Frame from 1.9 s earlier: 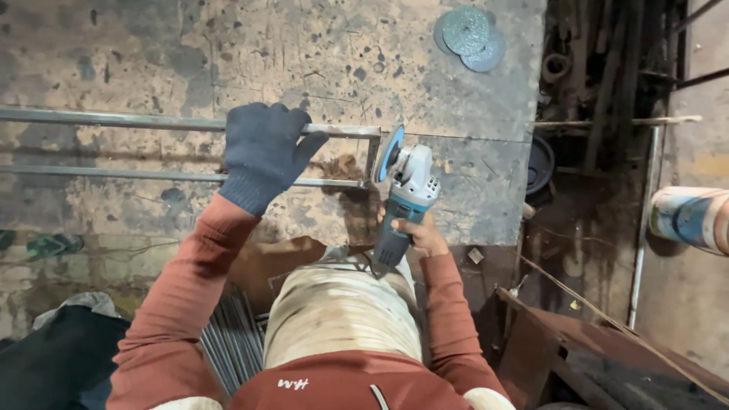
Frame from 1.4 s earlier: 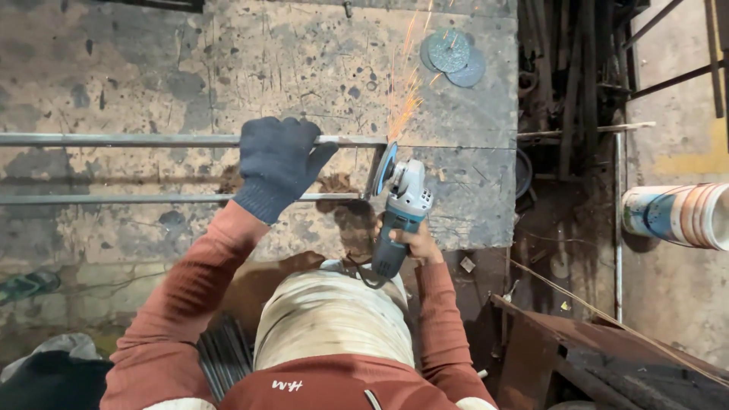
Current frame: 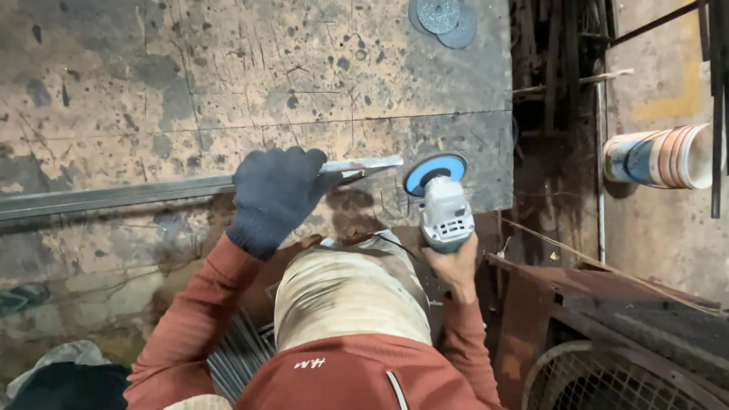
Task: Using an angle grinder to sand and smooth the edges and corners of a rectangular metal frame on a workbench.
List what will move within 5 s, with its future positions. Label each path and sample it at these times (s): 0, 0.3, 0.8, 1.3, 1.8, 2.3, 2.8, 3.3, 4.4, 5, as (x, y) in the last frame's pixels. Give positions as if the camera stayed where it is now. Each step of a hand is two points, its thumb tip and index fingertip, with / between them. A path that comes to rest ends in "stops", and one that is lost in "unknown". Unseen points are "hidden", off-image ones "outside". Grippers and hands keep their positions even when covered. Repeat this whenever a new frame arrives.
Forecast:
rectangular metal frame: (171, 190) (176, 200) (171, 210) (170, 215) (179, 225) (194, 254) (198, 273) (199, 275) (200, 272) (200, 256)
teal angle grinder with blue disc: (444, 214) (440, 223) (442, 221) (438, 229) (460, 236) (458, 249) (432, 242) (445, 230) (452, 242) (459, 267)
left hand: (341, 179)/(315, 174) (337, 192)/(311, 189) (336, 199)/(309, 194) (335, 206)/(309, 206) (342, 214)/(320, 206) (351, 217)/(336, 211) (357, 233)/(340, 233) (351, 237)/(335, 235) (348, 238)/(330, 240) (345, 226)/(326, 233)
right hand: (422, 243)/(436, 223) (423, 254)/(441, 220) (428, 256)/(443, 220) (427, 261)/(441, 225) (450, 270)/(465, 231) (451, 281)/(468, 240) (445, 279)/(451, 238) (459, 268)/(458, 221) (458, 260)/(446, 241) (463, 297)/(447, 271)

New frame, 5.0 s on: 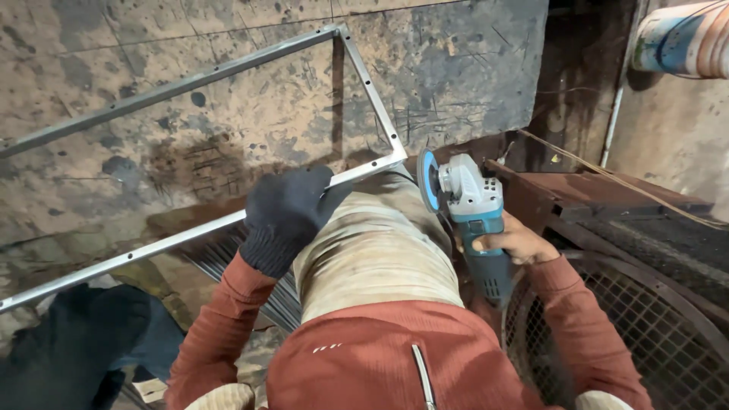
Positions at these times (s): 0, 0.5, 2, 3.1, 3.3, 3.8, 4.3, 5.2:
rectangular metal frame: (182, 237) (178, 240) (202, 156) (259, 204) (264, 199) (260, 200) (263, 205) (264, 206)
teal angle grinder with blue disc: (475, 213) (461, 207) (423, 142) (417, 140) (420, 140) (421, 138) (422, 133) (422, 130)
left hand: (351, 187)/(328, 192) (350, 185)/(329, 184) (392, 122)/(372, 108) (410, 201)/(396, 173) (414, 198)/(398, 172) (417, 193)/(399, 174) (419, 193)/(400, 178) (420, 196)/(398, 183)
right hand: (478, 246)/(461, 215) (458, 247)/(447, 205) (416, 181)/(437, 144) (403, 172)/(420, 151) (405, 175)/(407, 160) (406, 173)/(418, 162) (407, 164)/(412, 152) (407, 162)/(414, 149)

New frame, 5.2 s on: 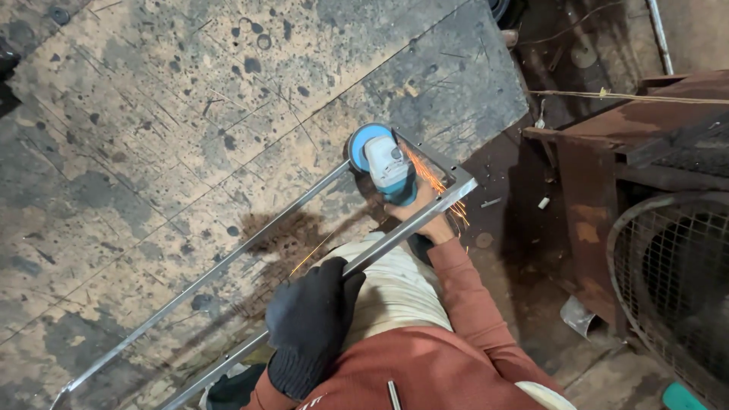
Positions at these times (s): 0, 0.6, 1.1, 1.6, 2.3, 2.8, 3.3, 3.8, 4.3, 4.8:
rectangular metal frame: (237, 355) (238, 357) (233, 355) (229, 351) (228, 347) (231, 356) (236, 360) (236, 363) (239, 357) (221, 341)
teal angle grinder with blue disc: (390, 172) (391, 170) (392, 182) (394, 175) (394, 177) (392, 177) (390, 172) (387, 172) (387, 172) (402, 183)
left hand: (360, 278)/(344, 271) (361, 278)/(342, 275) (357, 269)/(338, 265) (356, 270)/(338, 263) (356, 265)/(338, 265) (362, 272)/(343, 272) (362, 279)/(345, 269) (359, 282)/(345, 270) (358, 279)/(341, 264) (340, 248)/(330, 240)
right hand: (388, 207)/(393, 189) (388, 208)/(390, 195) (390, 217)/(402, 182) (389, 215)/(410, 188) (386, 192)/(393, 161) (388, 215)/(407, 190) (384, 209)/(393, 186) (382, 208)/(396, 178) (382, 211)/(414, 182) (395, 217)/(412, 192)

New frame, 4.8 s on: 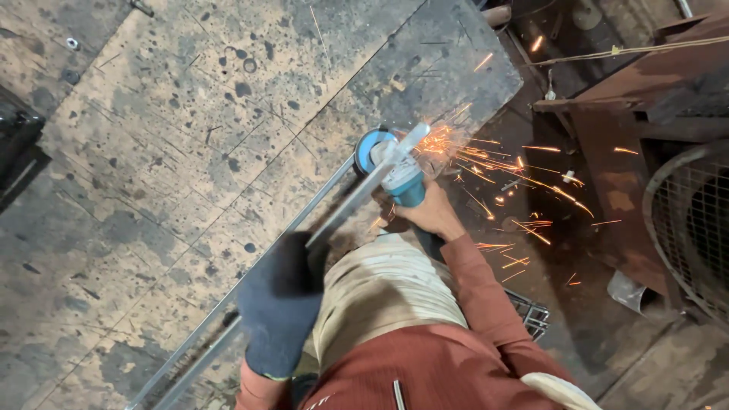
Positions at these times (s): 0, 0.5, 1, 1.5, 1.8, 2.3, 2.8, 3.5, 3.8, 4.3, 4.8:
rectangular metal frame: (216, 345) (214, 344) (207, 342) (159, 318) (204, 340) (237, 358) (243, 356) (303, 367) (280, 368) (228, 360) (195, 343)
teal angle grinder with blue disc: (398, 174) (392, 172) (389, 172) (387, 172) (385, 168) (382, 172) (379, 169) (376, 160) (378, 159) (390, 166) (381, 160)
left hand: (321, 244)/(312, 238) (318, 238)/(307, 236) (307, 235)/(294, 235) (253, 195)/(240, 196) (297, 227)/(287, 230) (328, 263)/(318, 253) (325, 261)/(313, 253) (394, 290)/(381, 292) (380, 279)/(369, 271) (324, 247)/(315, 235) (288, 213)/(281, 207)
right hand: (396, 209)/(412, 182) (391, 207)/(407, 181) (389, 210)/(397, 182) (388, 210)/(400, 179) (387, 208)/(400, 184) (383, 211)/(395, 186) (377, 205)/(387, 176) (376, 198)/(390, 168) (377, 197)/(382, 175) (391, 202)/(403, 176) (384, 197)/(395, 167)

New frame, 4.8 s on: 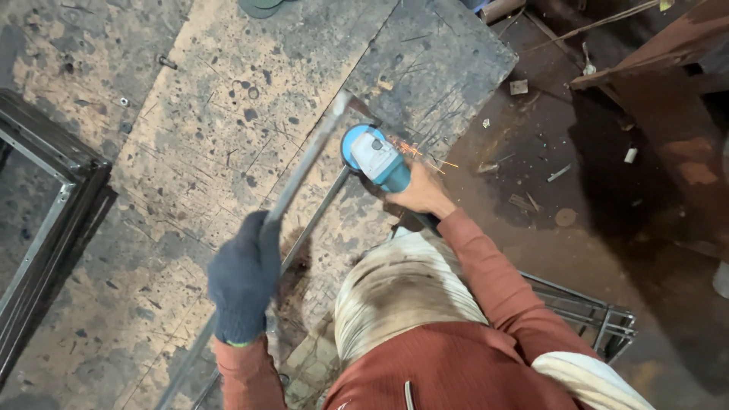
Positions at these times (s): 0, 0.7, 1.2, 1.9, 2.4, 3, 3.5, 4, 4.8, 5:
rectangular metal frame: (199, 344) (158, 321) (127, 353) (174, 327) (154, 305) (153, 281) (161, 265) (170, 260) (158, 336) (150, 366)
teal angle grinder with blue disc: (379, 162) (381, 164) (404, 172) (412, 170) (421, 167) (426, 167) (427, 165) (433, 162) (438, 150) (441, 148)
left hand: (274, 223)/(272, 219) (215, 195)/(213, 204) (179, 255)/(167, 260) (189, 321)/(170, 328) (156, 324)/(153, 320) (156, 297)/(150, 303) (163, 283)/(158, 287) (200, 253)/(205, 271) (205, 260)/(198, 272) (199, 282)/(193, 288)
right hand: (386, 197)/(397, 167) (391, 202)/(399, 169) (411, 209)/(419, 177) (421, 210)/(428, 182) (427, 208)/(436, 181) (431, 208)/(441, 180) (432, 207)/(442, 181) (439, 203)/(448, 180) (444, 194)/(453, 171) (444, 192)/(453, 169)

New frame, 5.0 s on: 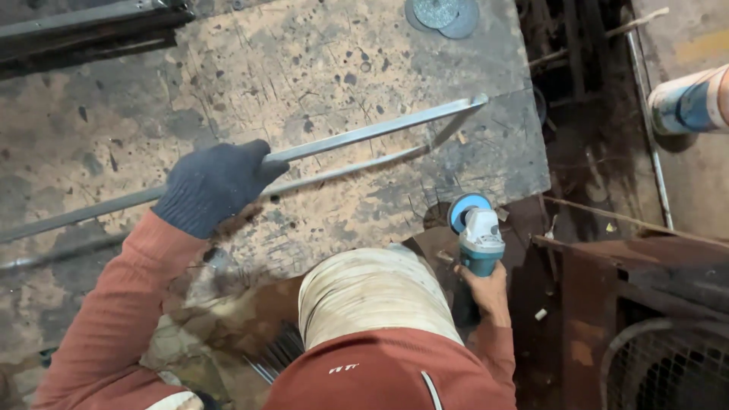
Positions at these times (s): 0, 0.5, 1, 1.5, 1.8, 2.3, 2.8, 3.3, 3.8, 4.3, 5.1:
rectangular metal frame: (160, 192) (145, 212) (181, 233) (232, 251) (235, 241) (236, 245) (242, 241) (241, 246) (240, 242) (238, 244) (243, 238)
teal angle grinder with blue disc: (480, 238) (482, 234) (488, 231) (482, 245) (482, 245) (483, 248) (486, 248) (500, 260) (491, 254) (480, 261) (468, 267)
left hand: (284, 167)/(256, 166) (254, 176)/(225, 175) (305, 200)/(286, 184) (381, 204)/(380, 173) (373, 189)/(378, 162) (386, 203)/(381, 175) (383, 190)/(384, 170) (379, 201)/(386, 176) (383, 195)/(383, 176) (384, 202)/(386, 182) (377, 206)/(388, 179)
right hand: (458, 268)/(472, 258) (458, 264)/(478, 256) (460, 263)/(480, 255) (455, 280)/(472, 258) (457, 279)/(483, 256) (461, 284)/(485, 256) (467, 289)/(482, 265) (474, 298)/(498, 273) (466, 292)/(499, 267) (453, 302)/(481, 272) (448, 309)/(472, 276)

